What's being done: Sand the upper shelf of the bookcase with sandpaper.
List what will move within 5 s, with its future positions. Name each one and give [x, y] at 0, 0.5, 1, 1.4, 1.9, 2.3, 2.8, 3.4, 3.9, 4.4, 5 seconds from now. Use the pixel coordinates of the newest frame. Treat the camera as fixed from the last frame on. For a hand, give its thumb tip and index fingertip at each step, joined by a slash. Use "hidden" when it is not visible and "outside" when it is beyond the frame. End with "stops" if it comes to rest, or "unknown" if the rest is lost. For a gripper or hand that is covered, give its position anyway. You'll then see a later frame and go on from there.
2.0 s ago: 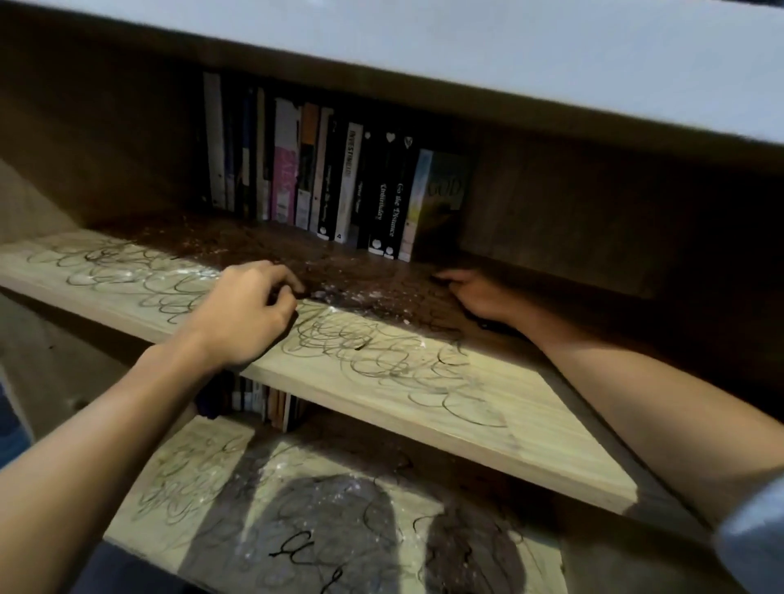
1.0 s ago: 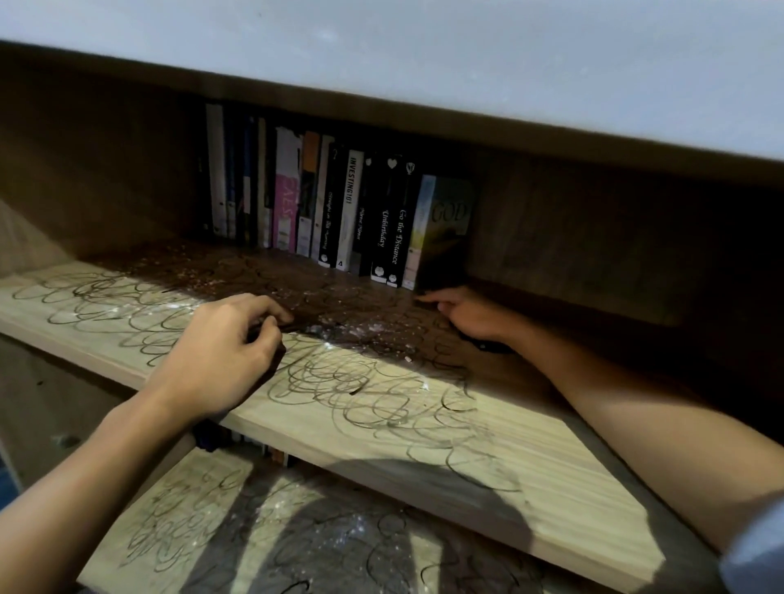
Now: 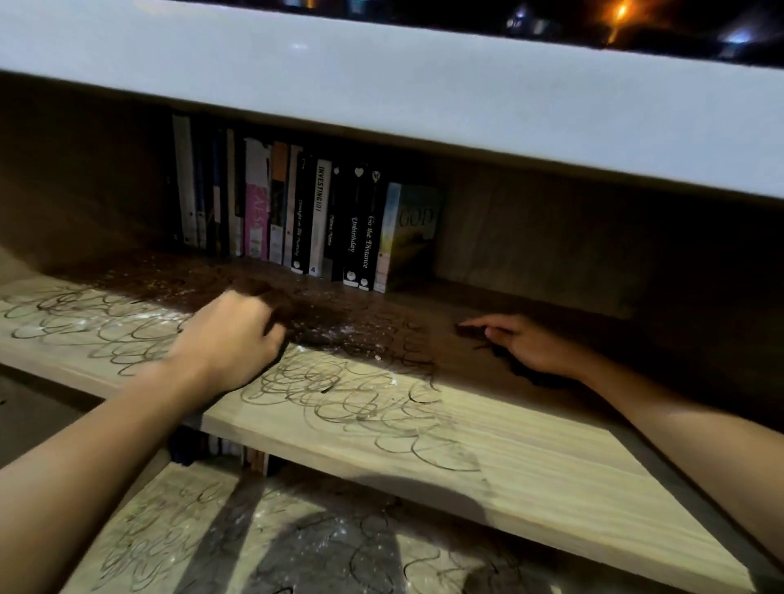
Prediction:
dark sanding block with sandpaper: [517, 358] [509, 317] [525, 332] [528, 355] [475, 314] [505, 317] [456, 334] [482, 395] [474, 330] [498, 418] [503, 372]
left hand: [278, 321]/[277, 316] [281, 294]/[285, 272] [280, 298]/[289, 276] [293, 301]/[303, 282] [307, 291]/[313, 267] [310, 286]/[316, 267] [302, 301]/[317, 261] [287, 312]/[293, 257] [292, 314]/[304, 281] [290, 314]/[298, 300] [293, 312]/[298, 299]
right hand: [485, 329]/[457, 324] [488, 292]/[494, 296] [508, 314]/[481, 307] [512, 335]/[489, 327] [444, 290]/[449, 294] [481, 290]/[470, 290] [435, 305]/[416, 303] [442, 352]/[412, 348] [463, 313]/[446, 308] [466, 377]/[428, 376] [472, 342]/[442, 336]

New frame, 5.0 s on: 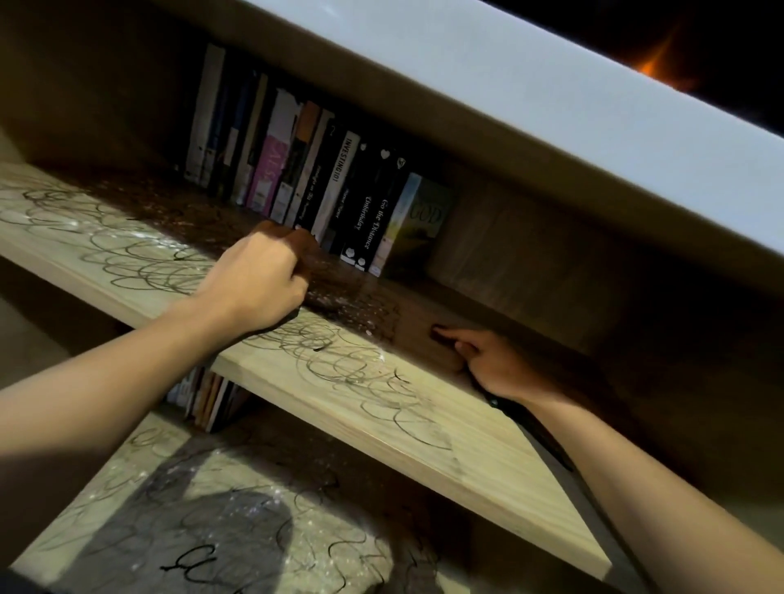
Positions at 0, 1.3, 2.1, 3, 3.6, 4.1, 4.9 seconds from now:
dark sanding block with sandpaper: [478, 372] [483, 477] [515, 500] [408, 459] [487, 509] outside [416, 463]
left hand: [296, 269]/[305, 258] [294, 273]/[303, 270] [297, 271]/[293, 275] [315, 290]/[305, 301] [290, 286]/[294, 289] [288, 284]/[288, 283] [286, 281]/[300, 283]
right hand: [456, 339]/[428, 328] [474, 442]/[432, 411] [467, 437]/[444, 404] [362, 415]/[357, 429] [456, 462]/[439, 459] [703, 582]/[654, 545] [385, 426]/[380, 418]

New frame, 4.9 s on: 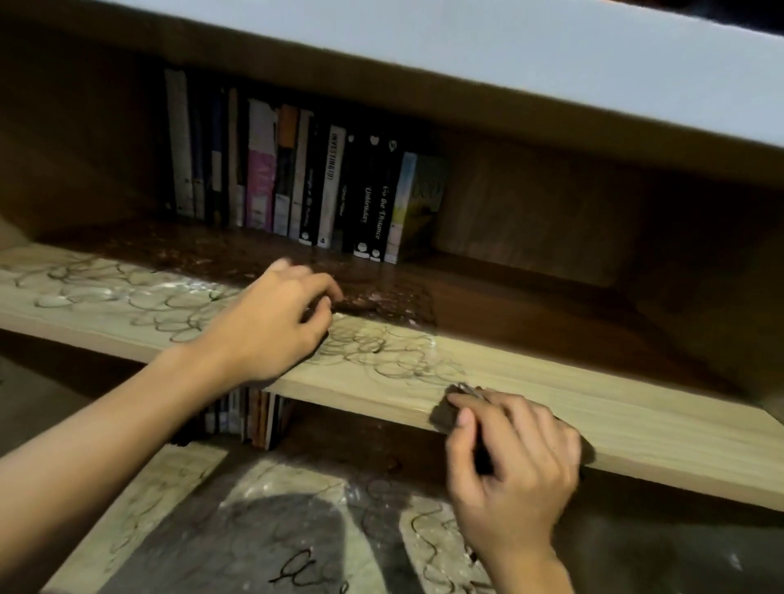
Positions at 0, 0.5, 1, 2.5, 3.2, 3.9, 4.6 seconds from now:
dark sanding block with sandpaper: [502, 431] [454, 419] [568, 384] [462, 289] [468, 300] [461, 302] [445, 329]
left hand: [326, 293]/[338, 291] [293, 283]/[317, 277] [291, 279]/[312, 277] [282, 255]/[299, 243] [282, 261]/[301, 252] [278, 262]/[297, 256] [278, 265]/[298, 265]
right hand: [466, 406]/[454, 399] [447, 371]/[447, 384] [518, 313]/[540, 329] [451, 280]/[454, 277] [455, 281]/[438, 273] [454, 288]/[434, 263] [449, 306]/[414, 280]

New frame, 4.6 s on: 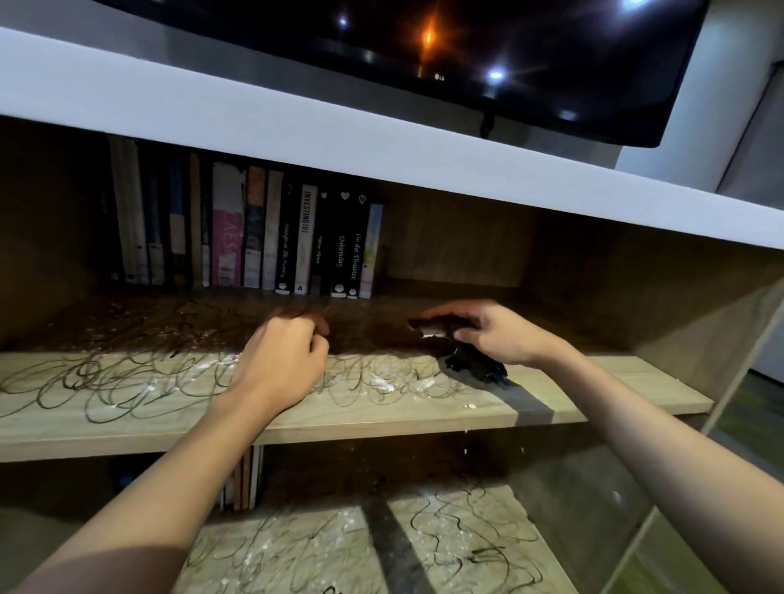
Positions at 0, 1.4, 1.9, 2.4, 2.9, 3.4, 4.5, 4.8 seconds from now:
dark sanding block with sandpaper: [463, 350] [461, 416] [446, 422] [452, 397] [520, 373] [479, 352] [419, 323] [433, 311]
left hand: [317, 326]/[327, 321] [314, 334]/[324, 341] [318, 331]/[328, 338] [321, 332]/[330, 339] [317, 329]/[328, 308] [323, 311]/[329, 297] [314, 316]/[320, 309] [316, 308]/[323, 304]
right hand: [461, 332]/[428, 316] [458, 395]/[423, 387] [465, 420]/[425, 417] [457, 404]/[416, 394] [514, 367]/[489, 364] [455, 338]/[453, 346] [400, 319]/[391, 315] [412, 304]/[404, 301]

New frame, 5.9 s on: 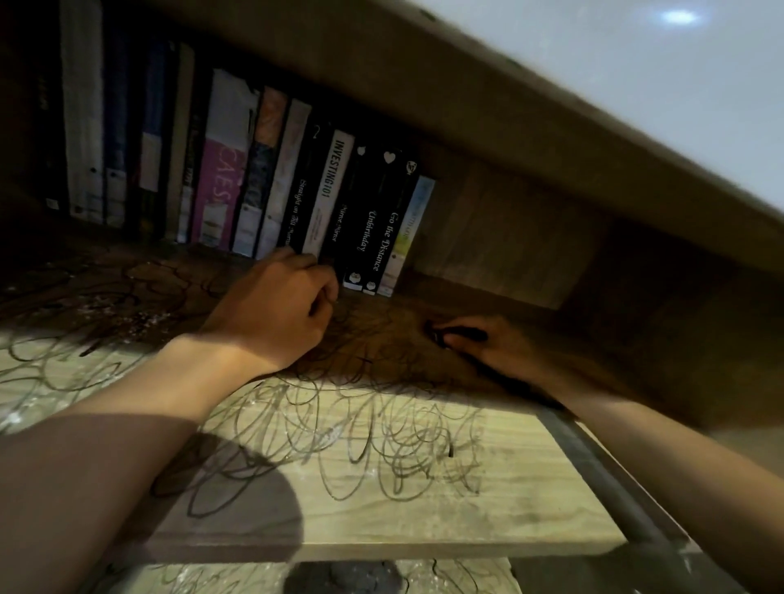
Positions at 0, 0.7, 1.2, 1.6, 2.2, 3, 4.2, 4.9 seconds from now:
dark sanding block with sandpaper: [470, 344] [431, 328] [428, 305] [438, 299] [422, 318] [427, 346] [464, 360] [510, 409]
right hand: [448, 338]/[435, 327] [410, 320]/[399, 311] [405, 298]/[399, 294] [423, 288]/[416, 287] [400, 313]/[389, 306] [402, 342]/[386, 328] [437, 349]/[417, 341] [478, 382]/[468, 382]

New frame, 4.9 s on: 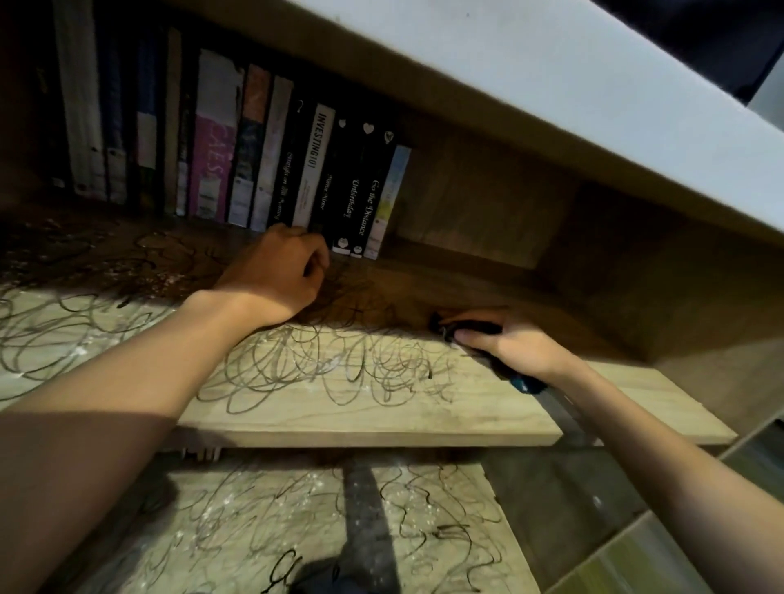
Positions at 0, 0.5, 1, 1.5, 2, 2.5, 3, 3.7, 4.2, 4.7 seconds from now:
dark sanding block with sandpaper: [481, 347] [496, 368] [459, 371] [452, 370] [471, 394] [474, 403] [537, 396] [476, 391] [453, 392] [443, 426]
left hand: [314, 264]/[326, 262] [316, 271]/[329, 269] [315, 271]/[329, 272] [319, 272]/[332, 273] [317, 275]/[332, 275] [380, 303]/[396, 306] [279, 314]/[263, 310] [324, 311]/[328, 303] [336, 313]/[337, 296] [344, 316]/[332, 306]
right hand: [454, 326]/[446, 327] [471, 347]/[459, 353] [438, 342]/[420, 335] [434, 342]/[409, 332] [466, 379]/[440, 363] [457, 383]/[435, 370] [505, 367]/[506, 357] [463, 376]/[437, 359] [440, 379]/[418, 356] [417, 403]/[405, 378]

